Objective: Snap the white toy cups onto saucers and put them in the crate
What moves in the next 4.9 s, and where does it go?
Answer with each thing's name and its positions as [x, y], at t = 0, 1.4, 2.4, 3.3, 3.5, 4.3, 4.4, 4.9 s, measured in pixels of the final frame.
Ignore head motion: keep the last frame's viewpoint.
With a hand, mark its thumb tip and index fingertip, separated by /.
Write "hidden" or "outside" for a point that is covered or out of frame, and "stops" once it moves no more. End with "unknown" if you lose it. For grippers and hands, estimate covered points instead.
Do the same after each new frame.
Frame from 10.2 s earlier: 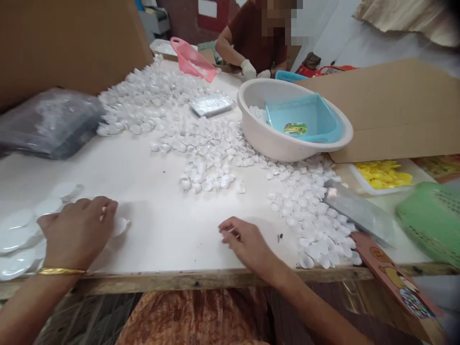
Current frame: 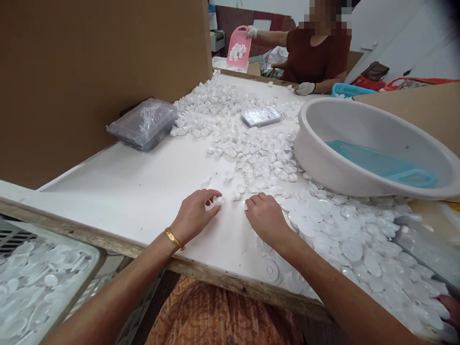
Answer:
left hand: [220, 205]/[222, 197] [192, 203]/[194, 200] [175, 185]/[181, 179] [172, 217]/[179, 210] [169, 212]/[176, 206] [192, 181]/[193, 175] [195, 183]/[195, 176] [210, 181]/[211, 188]
right hand: [249, 210]/[249, 210] [221, 201]/[220, 208] [226, 187]/[221, 182] [209, 201]/[201, 200] [205, 200]/[205, 198] [209, 203]/[210, 210] [215, 195]/[215, 200] [226, 178]/[222, 175]

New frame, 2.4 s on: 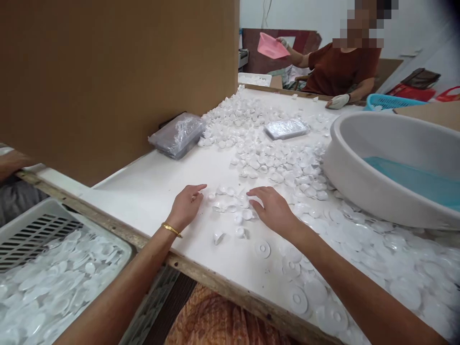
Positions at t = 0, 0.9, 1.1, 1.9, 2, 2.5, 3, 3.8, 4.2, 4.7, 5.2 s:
left hand: [203, 192]/[208, 187] [198, 223]/[205, 216] [196, 218]/[202, 212] [217, 189]/[219, 183] [220, 192]/[220, 185] [235, 191]/[236, 197] [230, 190]/[230, 193] [248, 195]/[248, 197] [236, 185]/[236, 189] [223, 228]/[223, 226] [225, 237]/[229, 232]
right hand: [251, 199]/[246, 193] [233, 211]/[224, 209] [230, 209]/[229, 207] [233, 213]/[233, 220] [240, 205]/[239, 211] [251, 189]/[247, 186] [244, 197]/[244, 192] [257, 195]/[252, 194] [259, 194]/[256, 196] [257, 193]/[254, 191] [261, 253]/[262, 240]

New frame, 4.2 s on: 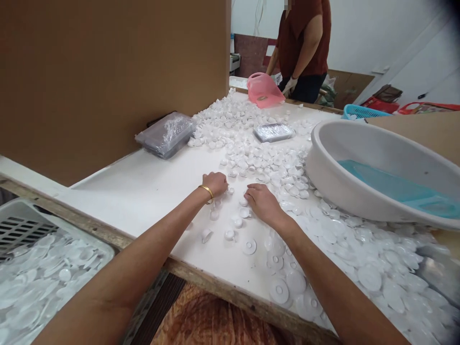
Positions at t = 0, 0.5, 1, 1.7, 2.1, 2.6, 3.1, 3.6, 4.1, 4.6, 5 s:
white toy saucer: [249, 246] [249, 246] [249, 246] [249, 246] [250, 249] [223, 241] [189, 221] [197, 221] [201, 220] [196, 231] hidden
white toy cup: hidden hidden hidden [210, 228] [218, 234] [215, 243] hidden hidden hidden hidden hidden
left hand: [226, 185]/[226, 190] [212, 227]/[212, 225] [214, 236]/[218, 231] [197, 221]/[201, 207] [216, 235]/[220, 232] [216, 234]/[219, 241] [189, 215]/[190, 218] [194, 227]/[198, 222] [195, 232]/[201, 222] [193, 240]/[198, 229] [194, 196]/[197, 185]
right hand: [247, 194]/[244, 196] [245, 193]/[243, 191] [249, 250]/[249, 238] [262, 203]/[262, 210] [253, 256]/[250, 243] [225, 249]/[227, 234] [205, 222]/[204, 211] [196, 227]/[201, 221] [200, 225]/[204, 218] [202, 236]/[196, 229] [201, 237]/[197, 225]

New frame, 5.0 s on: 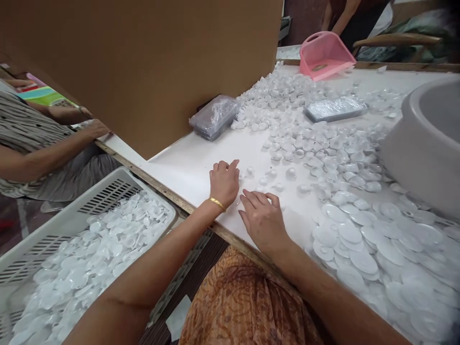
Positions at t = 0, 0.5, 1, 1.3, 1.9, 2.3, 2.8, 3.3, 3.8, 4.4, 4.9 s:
white toy saucer: hidden hidden hidden hidden [315, 245] [317, 243] [275, 210] [257, 207] [252, 210] [248, 210] [240, 206]
white toy cup: hidden hidden [279, 212] [279, 212] [260, 206] [259, 206] [257, 210] hidden hidden hidden hidden
left hand: [237, 172]/[239, 162] [248, 172]/[256, 156] [237, 171]/[233, 155] [230, 173]/[231, 162] [261, 212]/[265, 200] [237, 196]/[239, 186] [252, 208]/[256, 204] [251, 205]/[251, 212] [253, 206]/[252, 211] [258, 204]/[253, 210] [255, 182]/[256, 181]
right hand: [242, 209]/[239, 199] [241, 215]/[238, 211] [316, 211]/[308, 210] [328, 238]/[324, 232] [332, 231]/[324, 219] [321, 242]/[313, 226] [285, 211]/[283, 212] [261, 208]/[264, 209] [255, 211]/[259, 209] [253, 212]/[255, 206] [257, 211]/[259, 208]

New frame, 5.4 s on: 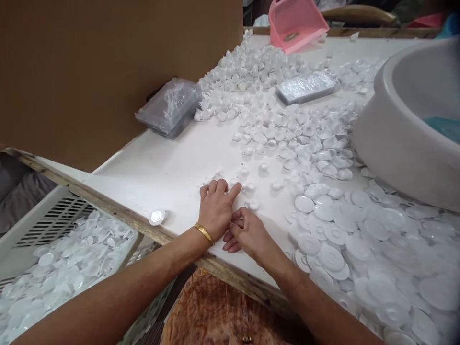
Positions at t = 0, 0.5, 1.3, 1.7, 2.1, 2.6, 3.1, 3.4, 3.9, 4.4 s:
white toy saucer: [199, 217] [189, 214] [172, 210] stops
white toy saucer: hidden hidden [305, 202] [260, 209] [220, 216] [220, 221] [220, 223] [220, 225] [222, 217] [226, 221]
white toy cup: hidden hidden [231, 207] [223, 216] hidden hidden hidden hidden hidden hidden
left hand: [233, 202]/[239, 188] [197, 185]/[192, 171] [223, 211]/[225, 203] [220, 222]/[225, 212] [216, 221]/[220, 219] [214, 220]/[219, 222] [219, 223]/[217, 225] [220, 225]/[217, 227] [220, 214]/[216, 223] [224, 217]/[220, 226]
right hand: [228, 225]/[230, 219] [277, 213]/[277, 210] [305, 206]/[302, 201] [269, 214]/[262, 206] [229, 223]/[223, 222] [230, 236]/[219, 229] [233, 236]/[223, 232] [231, 238]/[221, 233] [231, 227]/[225, 214] [232, 226]/[229, 217]

